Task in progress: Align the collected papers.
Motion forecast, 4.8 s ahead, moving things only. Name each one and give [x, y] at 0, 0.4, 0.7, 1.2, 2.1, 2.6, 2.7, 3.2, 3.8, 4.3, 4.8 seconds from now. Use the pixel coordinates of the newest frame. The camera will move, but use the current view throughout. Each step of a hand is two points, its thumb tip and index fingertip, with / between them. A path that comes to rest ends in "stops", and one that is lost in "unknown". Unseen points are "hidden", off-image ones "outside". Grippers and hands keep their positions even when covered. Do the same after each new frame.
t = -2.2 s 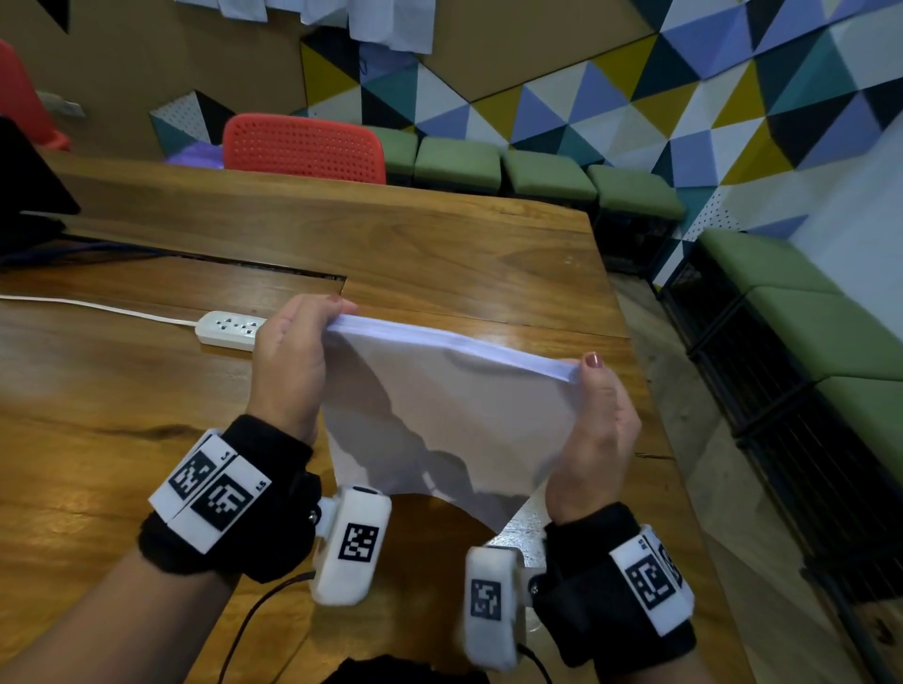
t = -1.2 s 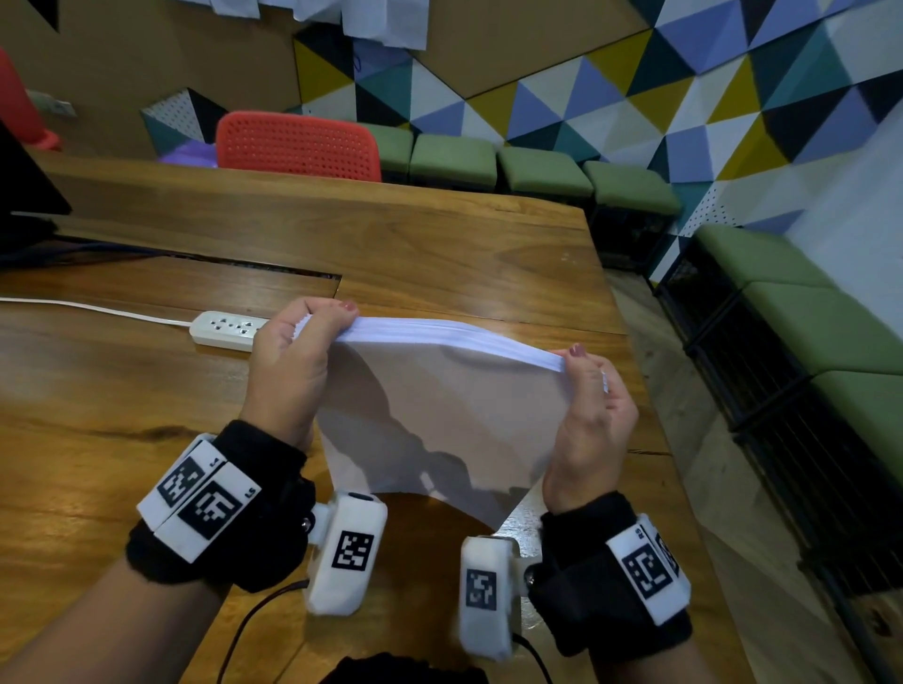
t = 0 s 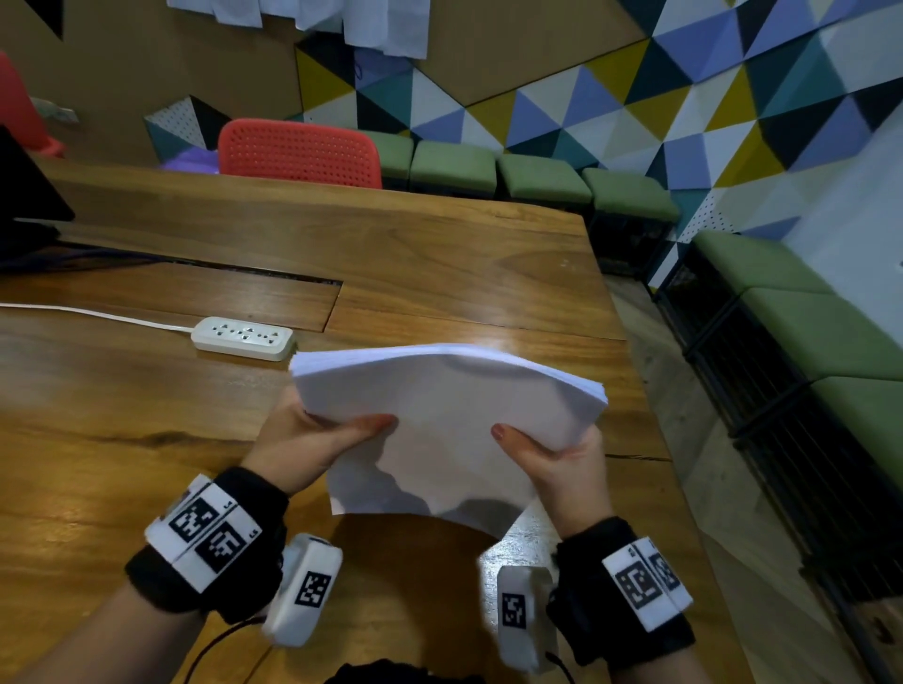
stack of white paper: [446, 430] [450, 424] [449, 425] [452, 424] [451, 418] [451, 412] [455, 405] [451, 414] [412, 346] [433, 438] [444, 447]
left hand: [395, 430]/[374, 372] [388, 410]/[374, 375] [381, 365]/[329, 304] [349, 323]/[337, 285] [339, 305]/[346, 287] [391, 399]/[379, 390] [385, 406]/[383, 388] [385, 427]/[382, 424] [381, 412]/[370, 430] [318, 437]/[319, 438] [340, 465]/[341, 449]
right hand: [495, 430]/[514, 399] [491, 437]/[514, 414] [538, 424]/[566, 359] [586, 353]/[556, 379] [577, 353]/[559, 390] [500, 425]/[519, 409] [502, 426]/[521, 408] [491, 448]/[502, 442] [491, 463]/[489, 434] [521, 476]/[528, 461] [518, 506]/[525, 503]

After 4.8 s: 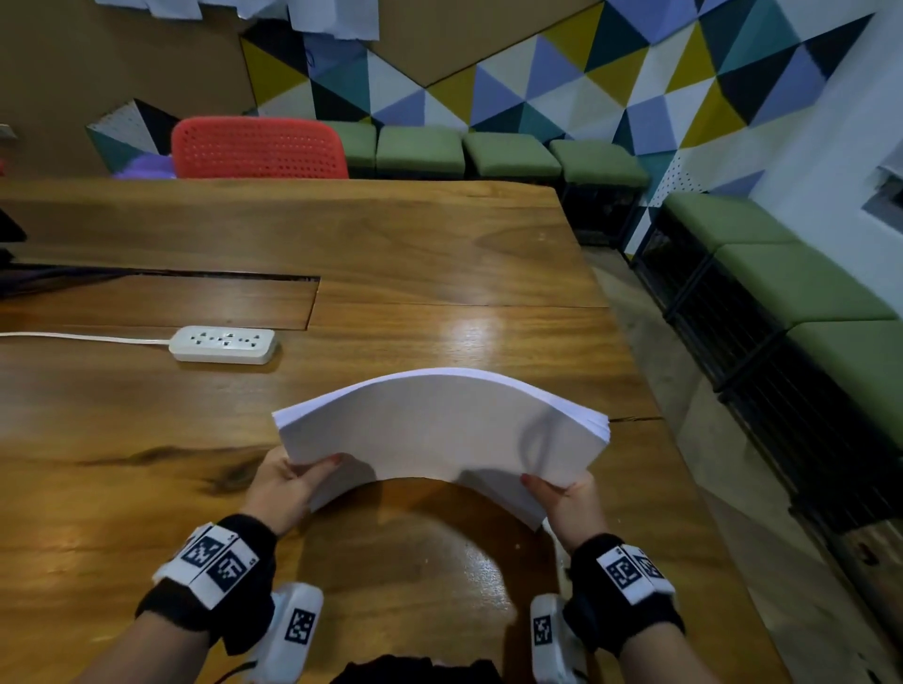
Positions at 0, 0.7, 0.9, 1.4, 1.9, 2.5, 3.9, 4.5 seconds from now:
stack of white paper: [442, 429] [432, 438] [432, 436] [432, 428] [429, 426] [425, 416] [429, 427] [492, 356]
left hand: [340, 458]/[339, 443] [291, 359]/[289, 344] [290, 361]/[292, 348] [297, 372]/[300, 341] [296, 382]/[299, 370] [318, 406]/[318, 377] [349, 424]/[337, 411] [337, 448]/[350, 404]
right hand: [521, 478]/[527, 474] [579, 381]/[562, 387] [579, 386]/[559, 392] [577, 396]/[581, 359] [568, 409]/[552, 394] [523, 424]/[554, 359] [545, 396]/[569, 370] [530, 406]/[538, 395]

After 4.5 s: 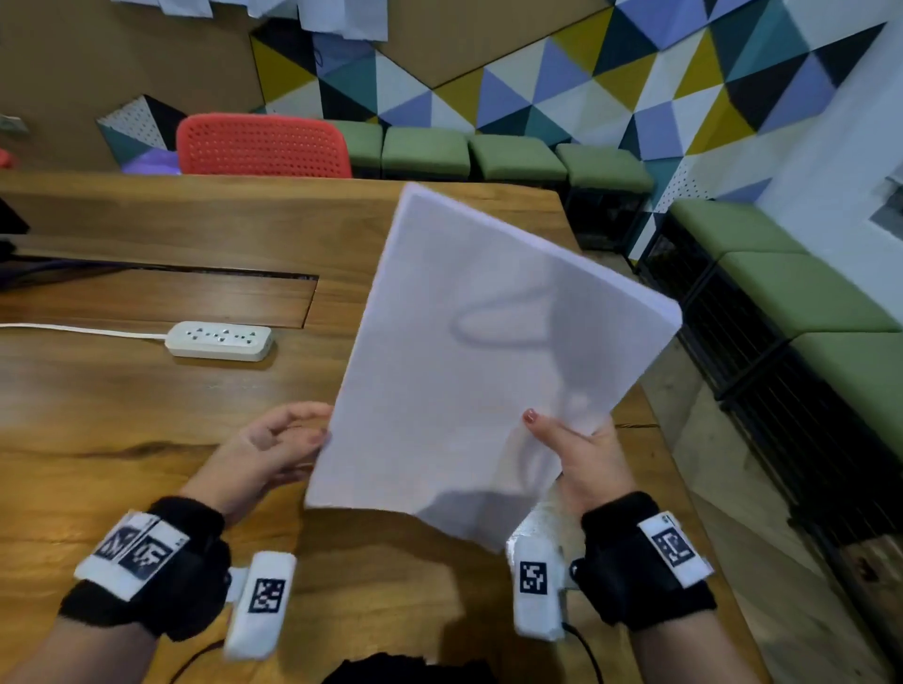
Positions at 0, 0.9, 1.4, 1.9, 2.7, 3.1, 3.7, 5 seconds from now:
stack of white paper: [480, 360] [443, 401] [441, 405] [441, 398] [435, 402] [438, 397] [439, 405] [424, 455]
left hand: [319, 449]/[338, 405] [402, 438]/[381, 413] [319, 296]/[359, 301] [347, 310]/[357, 298] [277, 284]/[325, 287] [306, 296]/[346, 299] [387, 411]/[369, 351] [358, 483]/[349, 461]
right hand: [517, 412]/[527, 400] [474, 439]/[499, 416] [572, 324]/[536, 337] [560, 328]/[559, 296] [600, 327]/[550, 306] [564, 333]/[525, 332] [484, 415]/[514, 369] [467, 490]/[474, 471]

